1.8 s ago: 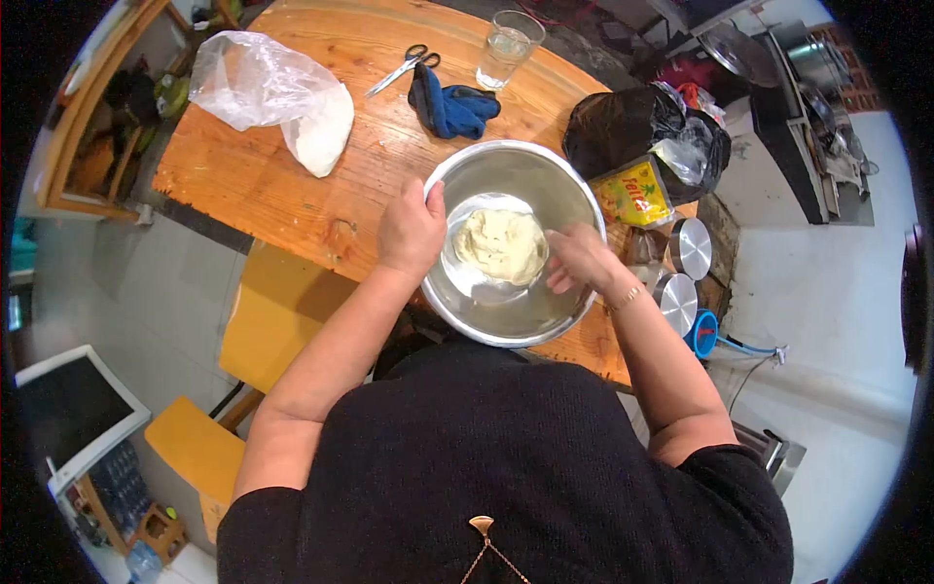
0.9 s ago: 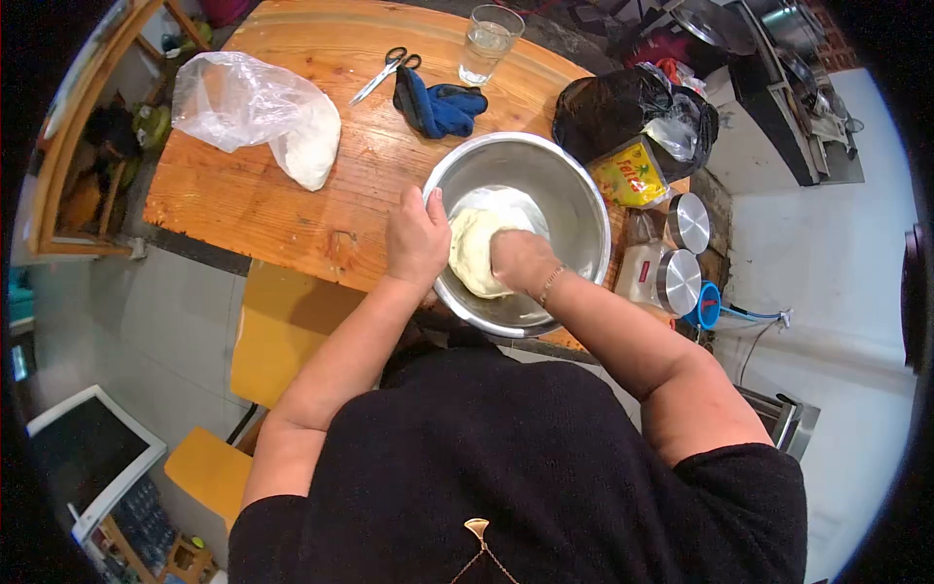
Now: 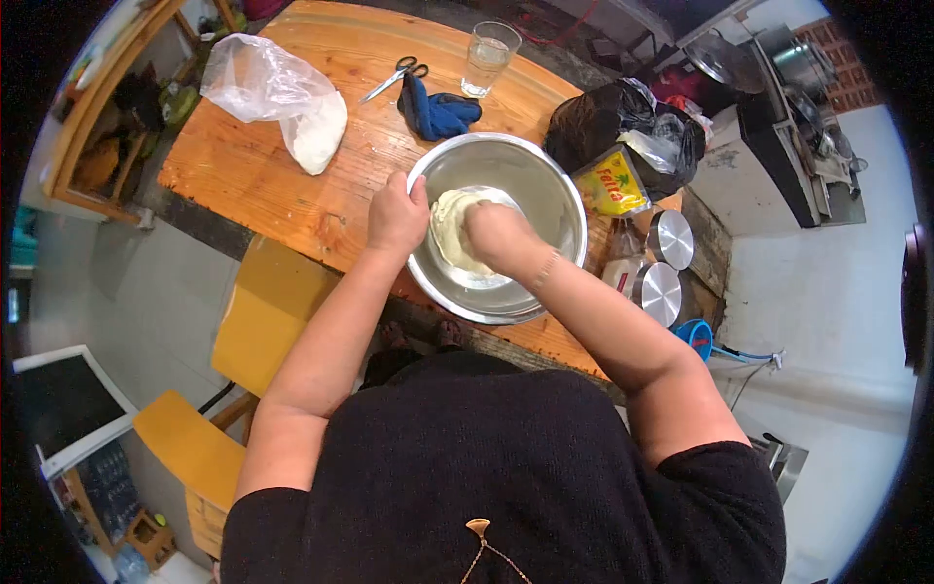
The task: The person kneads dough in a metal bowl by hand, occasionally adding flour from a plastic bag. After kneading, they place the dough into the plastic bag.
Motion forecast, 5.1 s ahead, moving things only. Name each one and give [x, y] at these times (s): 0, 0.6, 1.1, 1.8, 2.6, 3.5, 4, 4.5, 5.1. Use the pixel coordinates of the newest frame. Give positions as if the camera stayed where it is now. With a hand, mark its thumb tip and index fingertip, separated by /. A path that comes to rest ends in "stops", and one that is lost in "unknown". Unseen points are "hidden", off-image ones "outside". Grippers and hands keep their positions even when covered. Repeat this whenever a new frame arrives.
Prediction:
stainless steel mixing bowl: [495, 228] [503, 225] [521, 242] [528, 255] [526, 236] [532, 268] [518, 258] [517, 241] [519, 251]
lump of pale dough: [458, 231] [466, 248] [474, 239] [481, 264] [465, 236] [457, 240] [494, 278] [456, 234] [476, 236]
left hand: [422, 174]/[410, 184] [432, 185]/[422, 195] [426, 190]/[413, 198] [432, 188]/[417, 195] [436, 190]/[423, 196] [430, 187]/[416, 191] [428, 188]/[410, 196] [421, 195]/[410, 194] [419, 203]/[402, 209]
right hand: [472, 221]/[476, 224] [476, 257]/[479, 260] [459, 218]/[458, 229] [448, 234]/[446, 224] [482, 246]/[483, 244] [430, 208]/[436, 202] [516, 296]/[518, 293] [453, 207]/[456, 208] [525, 211]/[521, 225]

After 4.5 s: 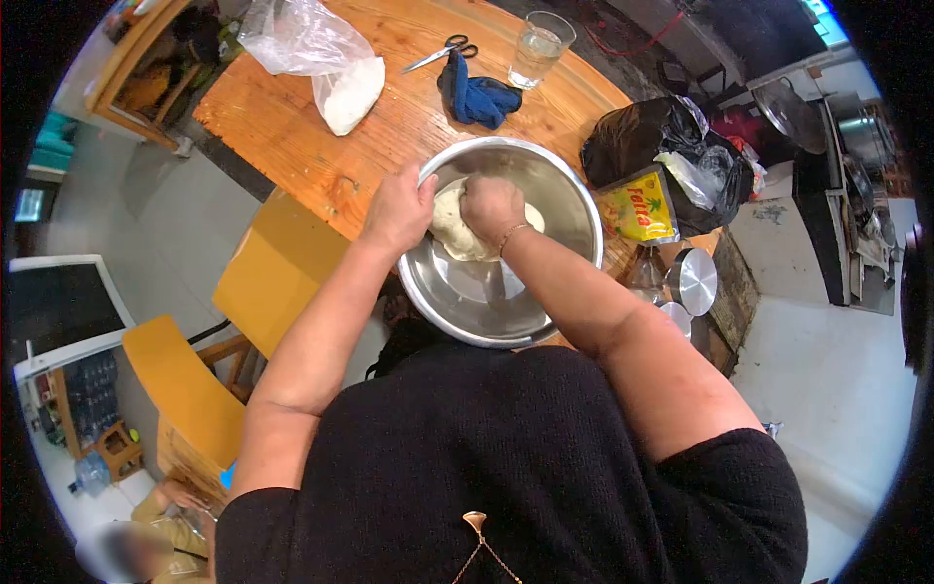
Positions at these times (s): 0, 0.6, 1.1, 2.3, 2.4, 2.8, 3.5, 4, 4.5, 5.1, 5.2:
stainless steel mixing bowl: [499, 242] [500, 254] [471, 239] [448, 226] [395, 228] stops
lump of pale dough: [467, 223] [483, 230] [453, 226] [456, 241] stops
clear plastic bag of flour: [321, 60] [321, 60] [321, 60] [321, 60] [321, 60] [321, 60] [351, 65] [371, 81] [363, 87] [355, 80] [357, 79]
left hand: [433, 175]/[423, 172] [429, 183]/[412, 186] [433, 176]/[421, 187] [434, 184]/[421, 194] [410, 161]/[401, 171] [248, 20]/[242, 42] [284, 19]/[284, 21] [314, 34]/[312, 35] [302, 60]/[305, 52] [309, 22]/[307, 8] [306, 24]/[314, 18]
right hand: [469, 195]/[474, 196] [540, 214]/[534, 229] [463, 184]/[464, 194] [507, 232]/[513, 239] [512, 227]/[517, 234] [498, 229]/[519, 201] [329, 35]/[346, 42] [319, 92]/[328, 92] [348, 85]/[355, 82] [350, 43]/[341, 40] [358, 41]/[348, 36]

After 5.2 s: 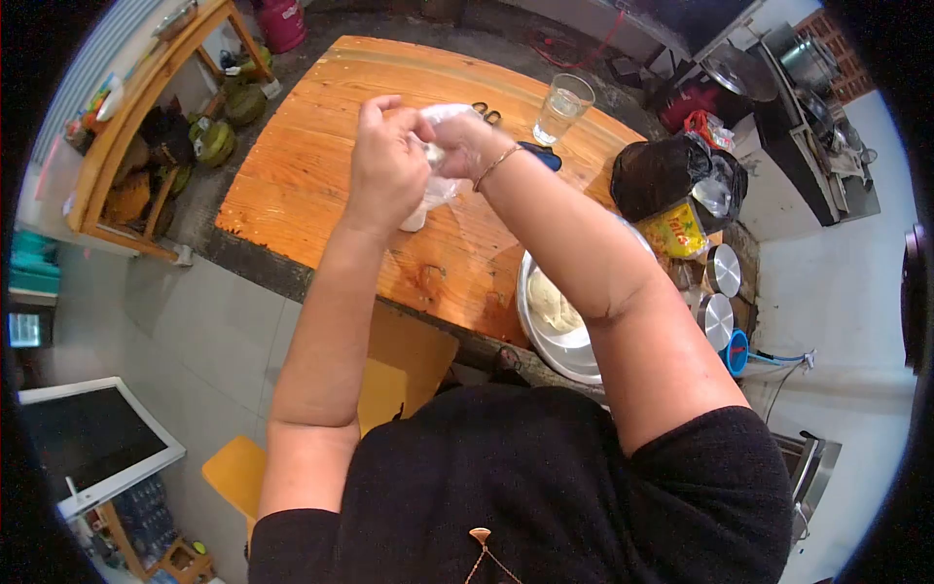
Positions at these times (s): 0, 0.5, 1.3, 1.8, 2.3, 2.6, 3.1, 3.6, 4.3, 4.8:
stainless steel mixing bowl: [572, 321] [572, 321] [603, 300] [606, 295] [605, 294] [606, 294] [607, 295] [604, 294] [604, 285] [605, 285]
lump of pale dough: [552, 302] [552, 302] [561, 296] [554, 287] [561, 287] [553, 282] [553, 282] [568, 290] [560, 277] [573, 285]
left hand: [410, 126]/[418, 120] [417, 139]/[393, 117] [532, 265]/[530, 244] [530, 268]/[523, 246] [531, 267]/[523, 248] [533, 269]/[524, 251] [531, 268]/[522, 253] [530, 267]/[520, 249] [529, 266]/[519, 246] [533, 257]/[525, 238]
right hand: [409, 129]/[398, 125] [601, 202]/[587, 211] [575, 284]/[574, 285] [568, 260]/[563, 261] [569, 301]/[569, 293] [565, 291]/[562, 277] [570, 281]/[568, 270] [589, 303]/[589, 300] [573, 258]/[574, 251] [542, 297]/[531, 273]

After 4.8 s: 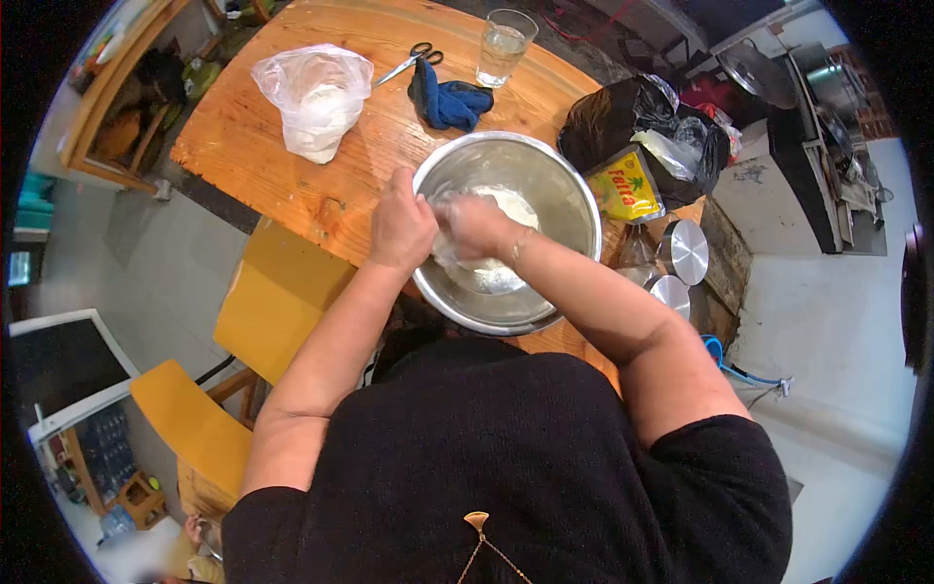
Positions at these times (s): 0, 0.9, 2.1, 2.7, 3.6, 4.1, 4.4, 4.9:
stainless steel mixing bowl: [505, 234] [500, 243] [498, 251] [491, 243] [488, 244] [492, 245] [495, 241] [497, 239]
lump of pale dough: [479, 234] [471, 222] [476, 236] [450, 238] [467, 225] [475, 238] [501, 235] [493, 261]
left hand: [420, 191]/[414, 170] [426, 193]/[428, 167] [434, 189]/[444, 165] [441, 156]/[440, 154] [447, 164]/[452, 159] [441, 161]/[446, 154] [442, 159]/[443, 158] [439, 158]/[445, 145]
right hand: [437, 241]/[433, 215] [491, 202]/[499, 194] [501, 223]/[498, 225] [424, 212]/[432, 211] [495, 206]/[494, 210] [518, 212]/[517, 217] [449, 191]/[449, 197] [501, 278]/[501, 267]

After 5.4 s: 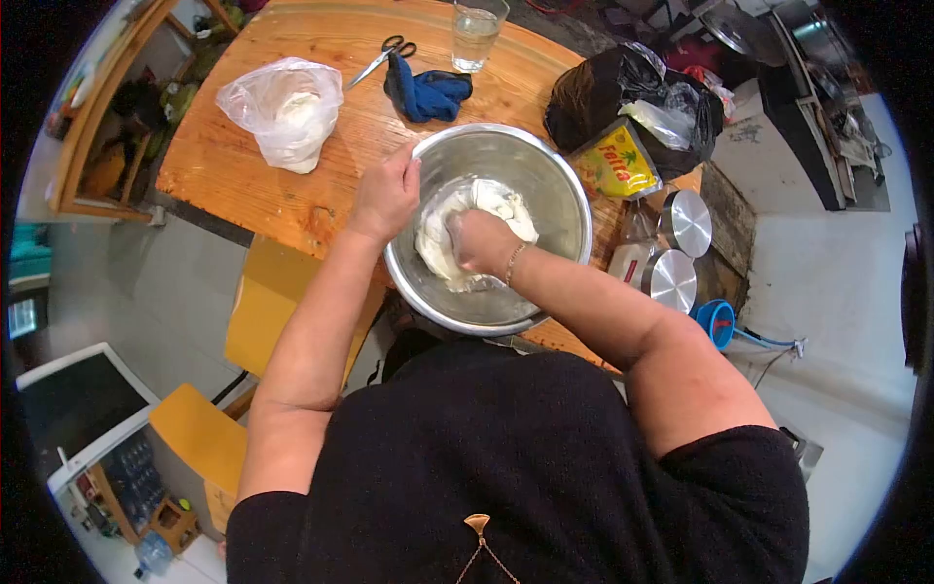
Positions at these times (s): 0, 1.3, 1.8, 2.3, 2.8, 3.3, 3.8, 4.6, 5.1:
stainless steel mixing bowl: [489, 229] [490, 223] [490, 222] [487, 203] [490, 226] stops
lump of pale dough: [458, 234] [436, 237] [445, 239] [441, 191] [437, 217] [443, 208] [443, 209] [436, 203] [433, 202]
right hand: [466, 246]/[461, 237] [434, 208]/[445, 194] [474, 249]/[473, 246] [464, 191]/[463, 191] [448, 233]/[451, 238] [453, 227]/[456, 230] [452, 234]/[455, 234] [447, 215]/[460, 212] [444, 220]/[459, 210]

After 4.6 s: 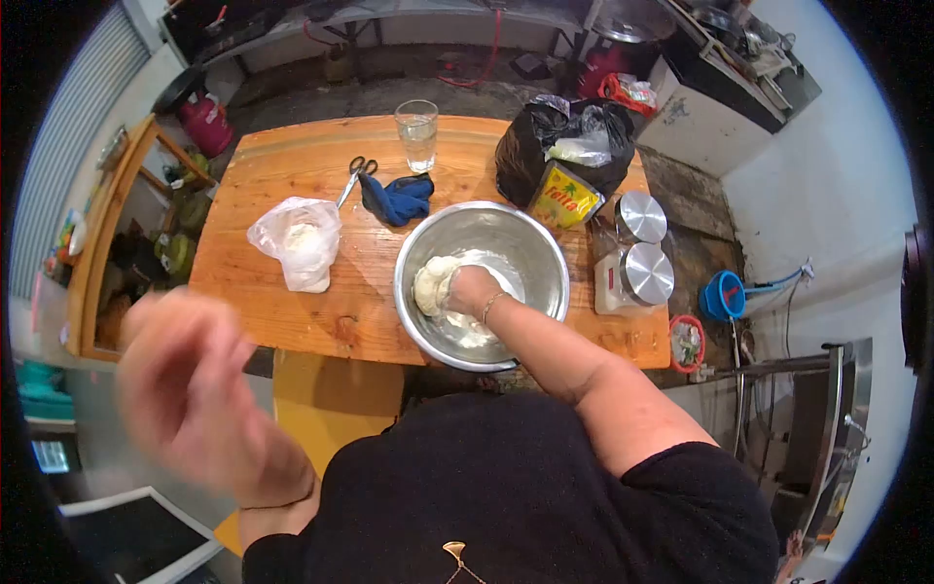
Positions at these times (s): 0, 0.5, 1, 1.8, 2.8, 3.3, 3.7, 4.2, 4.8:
stainless steel mixing bowl: [482, 286] [482, 286] [482, 286] [471, 280] [462, 287] stops
lump of pale dough: [436, 286] [434, 286] [436, 286] [454, 306] [466, 303] stops
right hand: [448, 293]/[458, 287] [447, 297]/[456, 285] [446, 300]/[459, 291] [409, 294]/[403, 285] [466, 275]/[472, 278] [449, 262]/[455, 265] stops

